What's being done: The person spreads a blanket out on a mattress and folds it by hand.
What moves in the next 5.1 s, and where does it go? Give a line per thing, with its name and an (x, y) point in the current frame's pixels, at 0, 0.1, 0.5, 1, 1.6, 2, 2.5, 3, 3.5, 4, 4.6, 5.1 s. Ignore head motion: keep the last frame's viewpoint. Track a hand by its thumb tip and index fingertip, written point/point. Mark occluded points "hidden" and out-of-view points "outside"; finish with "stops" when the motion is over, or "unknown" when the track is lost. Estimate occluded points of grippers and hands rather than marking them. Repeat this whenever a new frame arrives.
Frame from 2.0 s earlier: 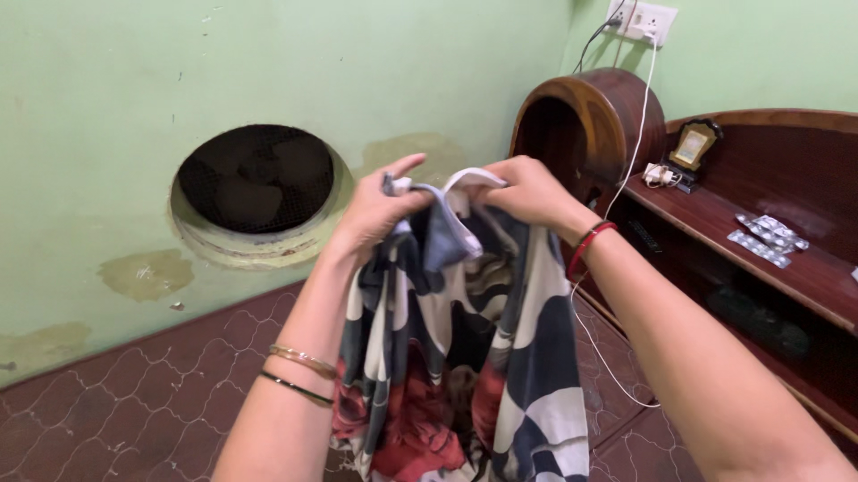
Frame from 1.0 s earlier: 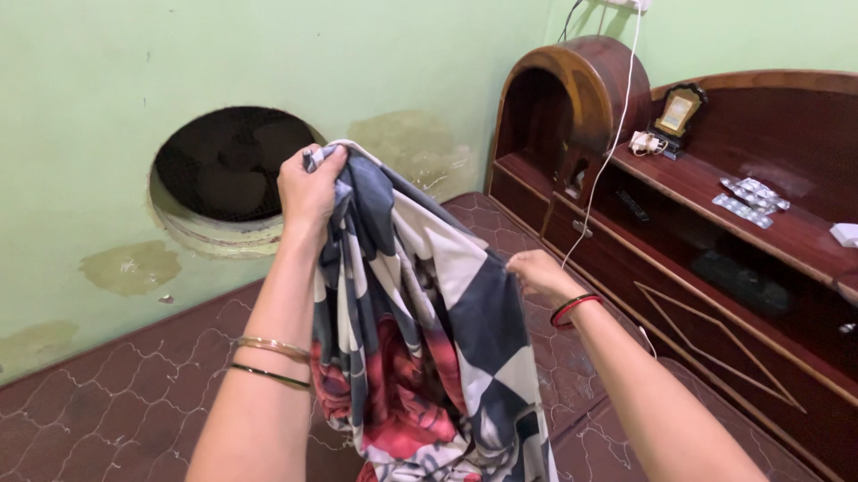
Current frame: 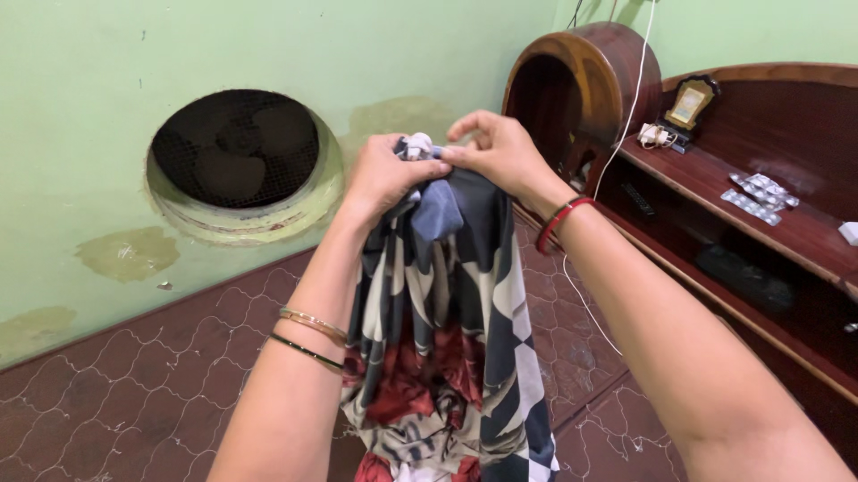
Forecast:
rose and checker patterned blanket: (442, 321) (437, 311) (428, 296) (446, 297) (444, 336) (440, 319) (457, 320) (457, 327) (451, 336) (476, 301) (532, 227) (519, 251)
left hand: (442, 169)/(427, 158) (417, 154)/(400, 146) (312, 125)/(296, 125) (342, 137)/(330, 137) (442, 203)/(437, 180) (364, 185)/(356, 181) (401, 186)/(394, 178) (460, 202)/(456, 194) (441, 187)/(438, 178) (462, 194)/(456, 178) (599, 311)/(573, 294) (519, 280)/(514, 257)
right hand: (449, 157)/(451, 148) (457, 177)/(461, 170) (547, 207)/(549, 203) (542, 137)/(538, 148) (438, 196)/(431, 188) (506, 229)/(507, 223) (537, 179)/(525, 177) (461, 191)/(463, 181) (468, 231)/(463, 181) (533, 204)/(529, 180) (622, 64)/(599, 71) (558, 116)/(532, 111)

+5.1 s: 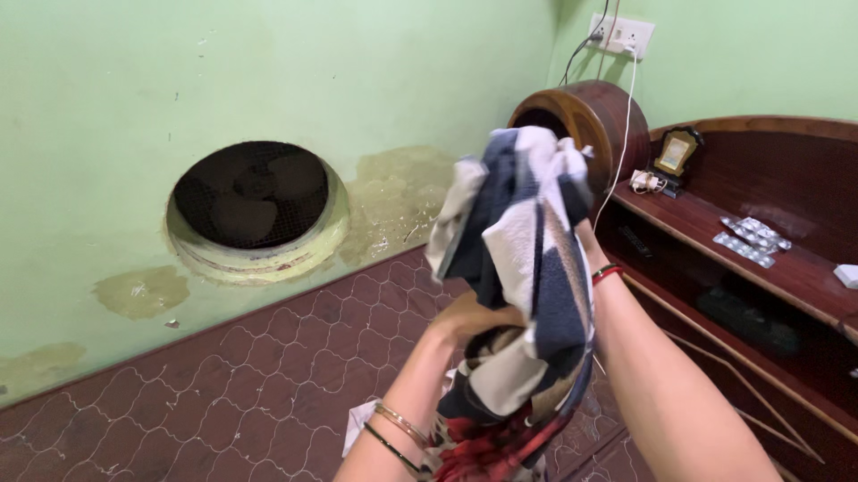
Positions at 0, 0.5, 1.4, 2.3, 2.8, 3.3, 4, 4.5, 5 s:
rose and checker patterned blanket: (520, 288) (463, 264) (489, 248) (502, 270) (497, 305) (477, 328) (453, 370) (459, 374) (449, 327)
left hand: (520, 316)/(516, 293) (440, 203)/(431, 176) (465, 259)/(470, 233) (364, 201)/(367, 192) (413, 241)/(418, 238) (352, 250)/(347, 241) (344, 237)/(344, 234) (374, 327)/(368, 321) (332, 267)/(339, 261)
right hand: (552, 162)/(528, 157) (518, 112)/(493, 117) (588, 79)/(556, 90) (660, 128)/(605, 126) (639, 176)/(597, 172) (633, 185)/(590, 183) (523, 298)/(517, 263) (554, 237)/(558, 229) (551, 231)/(560, 231)

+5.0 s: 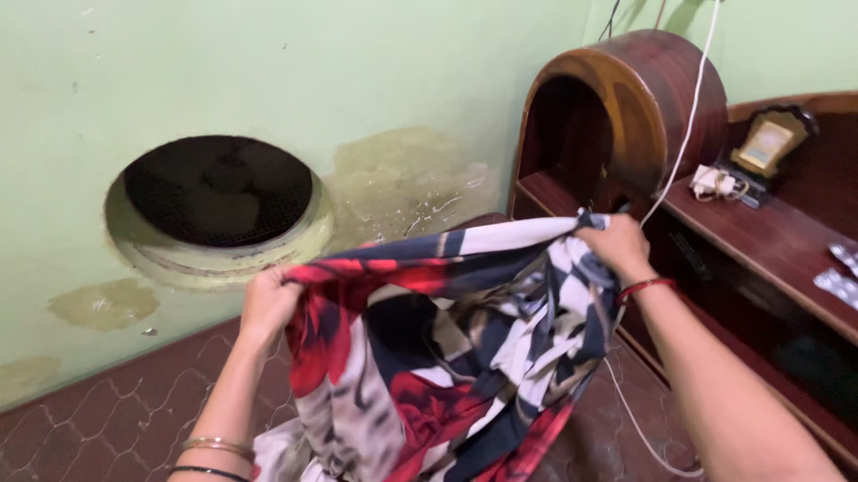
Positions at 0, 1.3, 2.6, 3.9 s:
rose and checker patterned blanket: (442, 348) (469, 271) (451, 254) (481, 287)
left hand: (304, 278)/(315, 270) (403, 196)/(406, 193) (371, 224)/(375, 229) (413, 261)/(406, 260)
right hand: (575, 231)/(587, 229) (576, 203)/(578, 177) (531, 181)/(523, 180) (547, 230)/(549, 230)

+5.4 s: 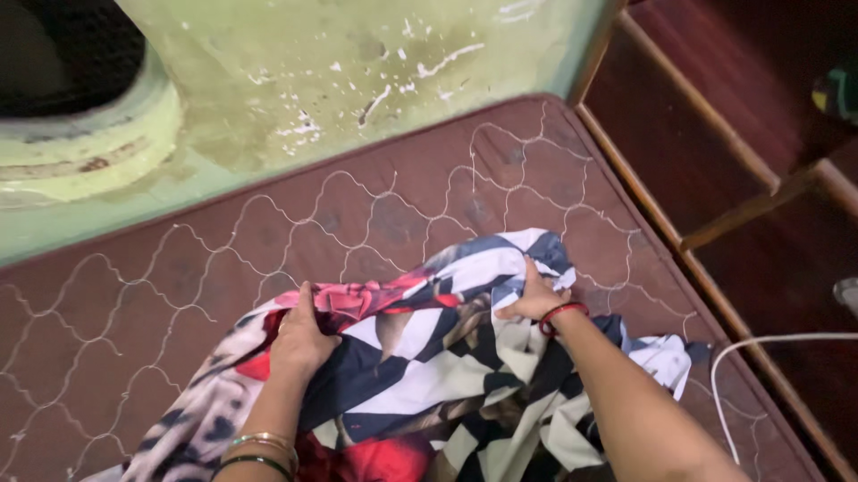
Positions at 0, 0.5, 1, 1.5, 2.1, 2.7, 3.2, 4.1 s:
rose and checker patterned blanket: (422, 375) (435, 383) (433, 365) (434, 362) (408, 352) (427, 366) (430, 326) (444, 289)
left hand: (339, 343)/(303, 282) (353, 309)/(319, 268) (348, 312)/(322, 271) (346, 311)/(320, 269) (334, 315)/(306, 274) (313, 288)/(304, 284) (344, 263)/(315, 227) (464, 270)/(440, 253)
right hand: (501, 316)/(532, 258) (504, 332)/(538, 266) (504, 324)/(538, 260) (506, 323)/(537, 263) (544, 343)/(545, 270) (559, 250)/(562, 242) (542, 190)/(570, 138) (556, 205)/(587, 166)

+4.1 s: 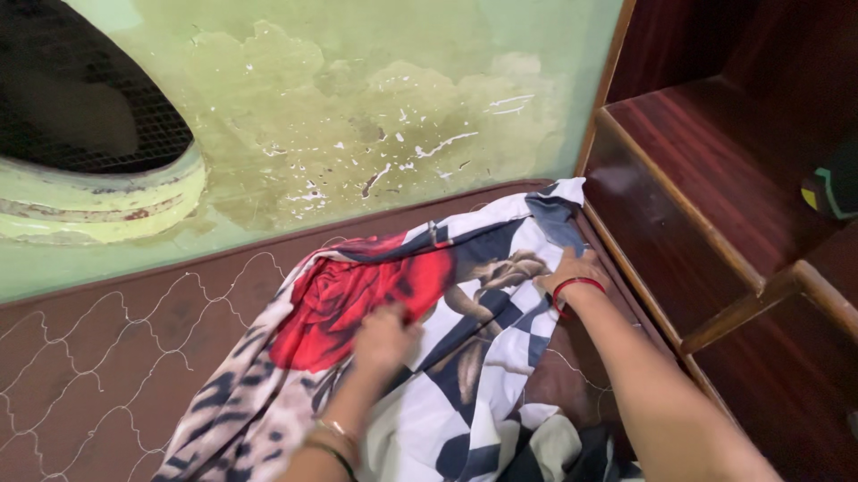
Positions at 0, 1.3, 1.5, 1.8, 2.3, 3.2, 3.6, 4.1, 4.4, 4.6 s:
rose and checker patterned blanket: (409, 348) (430, 372) (428, 369) (439, 361) (436, 371) (434, 372) (449, 376) (446, 378) (443, 384) (438, 390)
left hand: (424, 331)/(407, 312) (558, 391)/(541, 371) (564, 364)/(554, 349) (592, 390)/(584, 359) (666, 395)/(672, 363) (626, 410)/(637, 396) (714, 470)/(696, 433) (682, 479)/(687, 452) (704, 451)/(694, 428) (660, 437)/(655, 393)
right hand: (534, 283)/(571, 250) (571, 338)/(570, 316) (595, 306)/(589, 293) (613, 278)/(610, 255) (589, 334)/(570, 275) (617, 328)/(597, 275) (633, 310)/(637, 300) (596, 311)/(606, 266) (590, 304)/(593, 267) (593, 298)/(595, 263)

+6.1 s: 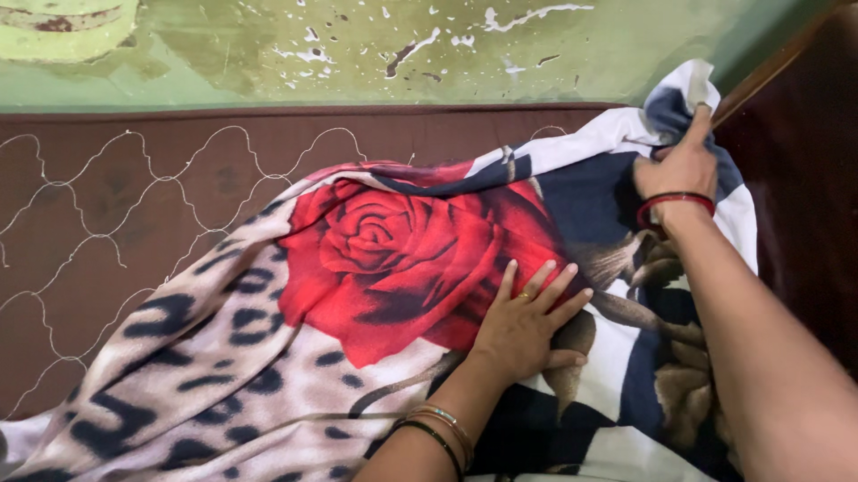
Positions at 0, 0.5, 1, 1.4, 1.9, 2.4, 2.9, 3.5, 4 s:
rose and checker patterned blanket: (429, 321) (431, 321) (426, 301) (431, 306) (443, 288) (469, 264) (471, 256) (464, 243) (481, 239)
left hand: (583, 366)/(588, 291) (580, 369)/(587, 287) (572, 365)/(584, 289) (485, 252)/(488, 206) (380, 185)/(380, 180) (439, 139)/(407, 60) (435, 185)/(412, 106) (433, 185)/(403, 95) (426, 182)/(399, 116)
right hand: (648, 162)/(707, 111) (602, 177)/(617, 110) (605, 134)/(606, 119) (575, 162)/(620, 95) (572, 163)/(587, 116) (567, 162)/(595, 109) (568, 157)/(638, 92) (599, 109)/(631, 106) (621, 100)/(629, 117)

